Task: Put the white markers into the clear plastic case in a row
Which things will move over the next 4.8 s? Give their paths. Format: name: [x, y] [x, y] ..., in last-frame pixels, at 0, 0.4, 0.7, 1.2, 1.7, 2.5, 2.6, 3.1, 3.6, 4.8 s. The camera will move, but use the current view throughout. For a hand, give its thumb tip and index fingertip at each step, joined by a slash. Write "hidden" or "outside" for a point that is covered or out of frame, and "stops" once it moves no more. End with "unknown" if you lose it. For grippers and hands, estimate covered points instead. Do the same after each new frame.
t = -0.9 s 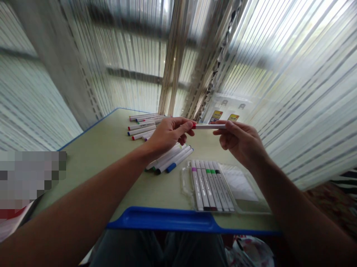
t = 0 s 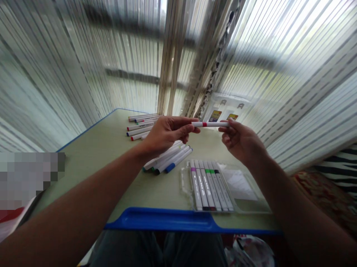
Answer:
white marker with red band: [213, 125] [210, 128] [206, 128] [206, 134] [207, 141] [205, 137] [203, 135] [200, 130] [200, 128] [207, 127]
left hand: [196, 130]/[200, 122] [194, 129]/[196, 127] [194, 130]/[195, 130] [197, 135]/[196, 136] [204, 146]/[202, 144] [199, 137]/[201, 136] [197, 134]/[199, 135] [190, 126]/[193, 130] [188, 124]/[193, 127] [191, 127]/[196, 127]
right hand: [226, 119]/[224, 123] [223, 122]/[220, 125] [221, 124]/[217, 128] [212, 133]/[212, 134] [201, 143]/[206, 143] [206, 138]/[207, 139] [207, 137]/[207, 137] [217, 130]/[209, 129] [220, 125]/[210, 126] [224, 122]/[216, 125]

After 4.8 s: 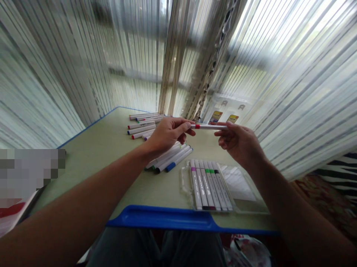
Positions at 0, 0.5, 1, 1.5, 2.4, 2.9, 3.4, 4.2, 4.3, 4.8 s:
white marker with red band: [208, 127] [206, 130] [205, 136] [207, 140] [202, 130] [205, 127] [213, 124] [208, 127] [208, 128] [207, 134]
left hand: [193, 126]/[197, 127] [197, 130]/[196, 133] [203, 139]/[200, 141] [206, 144]/[204, 144] [193, 128]/[193, 133] [193, 125]/[195, 129] [196, 127]/[201, 124] [193, 128]/[196, 127] [194, 129]/[196, 129] [198, 133]/[198, 136]
right hand: [225, 123]/[217, 125] [220, 127]/[214, 129] [210, 136]/[208, 135] [204, 142]/[206, 142] [220, 128]/[214, 128] [225, 122]/[219, 125] [229, 119]/[226, 123] [224, 123]/[222, 127] [224, 124]/[220, 127] [213, 133]/[212, 133]

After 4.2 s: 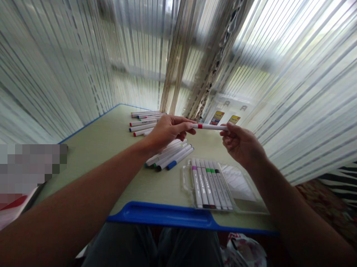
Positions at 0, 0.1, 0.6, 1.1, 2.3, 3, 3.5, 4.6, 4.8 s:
white marker with red band: [210, 127] [210, 128] [209, 134] [209, 141] [203, 134] [203, 127] [211, 125] [203, 132] [204, 135]
left hand: [195, 127]/[198, 127] [196, 128]/[198, 129] [200, 132]/[199, 135] [206, 143]/[206, 143] [195, 130]/[196, 132] [189, 123]/[193, 126] [193, 124]/[199, 124] [199, 133]/[198, 135] [201, 137]/[198, 139]
right hand: [226, 124]/[223, 127] [226, 124]/[222, 127] [215, 133]/[213, 133] [204, 143]/[208, 144] [211, 136]/[209, 134] [221, 128]/[214, 127] [227, 121]/[220, 126] [219, 127]/[216, 133] [213, 132]/[213, 136]

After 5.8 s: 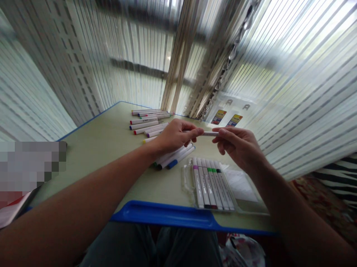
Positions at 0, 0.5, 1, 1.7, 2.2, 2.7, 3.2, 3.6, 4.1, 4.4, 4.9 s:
white marker with red band: [207, 133] [207, 129] [216, 126] [219, 128] [212, 130] [210, 136] [211, 141] [209, 135] [206, 130] [204, 129] [199, 126]
left hand: [206, 133]/[200, 141] [202, 126]/[197, 137] [199, 126]/[203, 126] [205, 131]/[208, 128] [204, 132]/[205, 133] [207, 138]/[204, 138] [211, 144]/[207, 143] [206, 136]/[205, 137] [200, 125]/[198, 134] [197, 119]/[196, 133] [190, 115]/[191, 122]
right hand: [218, 131]/[214, 132] [226, 126]/[219, 127] [232, 123]/[228, 124] [233, 123]/[228, 125] [227, 125]/[221, 127] [214, 136]/[212, 133] [208, 143]/[208, 140] [213, 137]/[212, 136] [223, 128]/[216, 130] [225, 126]/[217, 128] [217, 134]/[214, 133]

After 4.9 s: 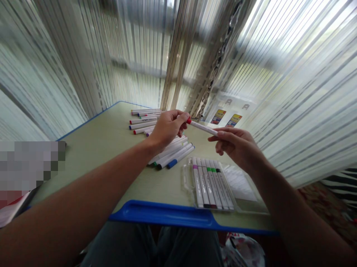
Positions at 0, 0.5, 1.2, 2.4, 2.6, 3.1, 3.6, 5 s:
white marker with red band: [199, 126] [199, 127] [201, 130] [208, 147] [209, 148] [210, 142] [202, 125] [210, 140]
left hand: [189, 115]/[191, 121] [200, 116]/[197, 121] [208, 122]/[203, 126] [218, 160]/[218, 148] [217, 161]/[218, 151] [215, 151]/[216, 141] [198, 118]/[194, 117] [204, 145]/[207, 143]
right hand: [217, 134]/[213, 133] [205, 146]/[204, 144] [202, 147]/[201, 146] [203, 150]/[202, 146] [203, 150]/[202, 146] [203, 149]/[202, 145] [209, 138]/[207, 138] [211, 146]/[209, 137]

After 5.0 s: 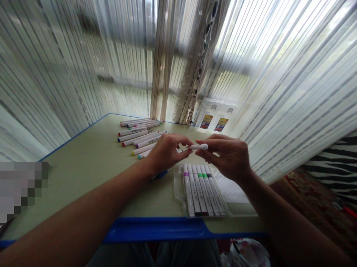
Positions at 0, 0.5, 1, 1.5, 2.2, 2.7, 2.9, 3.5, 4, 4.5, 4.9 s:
white marker with red band: [196, 147] [195, 151] [194, 153] [204, 138] [194, 136] [204, 153] [203, 153] [225, 153] [228, 178] [225, 184] [221, 181]
left hand: [192, 152]/[195, 149] [194, 153]/[196, 153] [192, 153]/[196, 152] [194, 149]/[196, 149] [186, 133]/[186, 134] [195, 141]/[198, 139] [195, 138]/[197, 130] [233, 119]/[236, 119] [239, 215]/[240, 200] [241, 217]/[241, 215] [241, 218]/[237, 214]
right hand: [196, 153]/[193, 144] [194, 158]/[188, 150] [194, 160]/[189, 152] [209, 135]/[211, 137] [206, 138]/[208, 143] [198, 150]/[195, 144] [200, 147]/[196, 131] [220, 145]/[219, 134] [224, 169]/[220, 157] [216, 173]/[214, 164] [215, 175]/[213, 167]

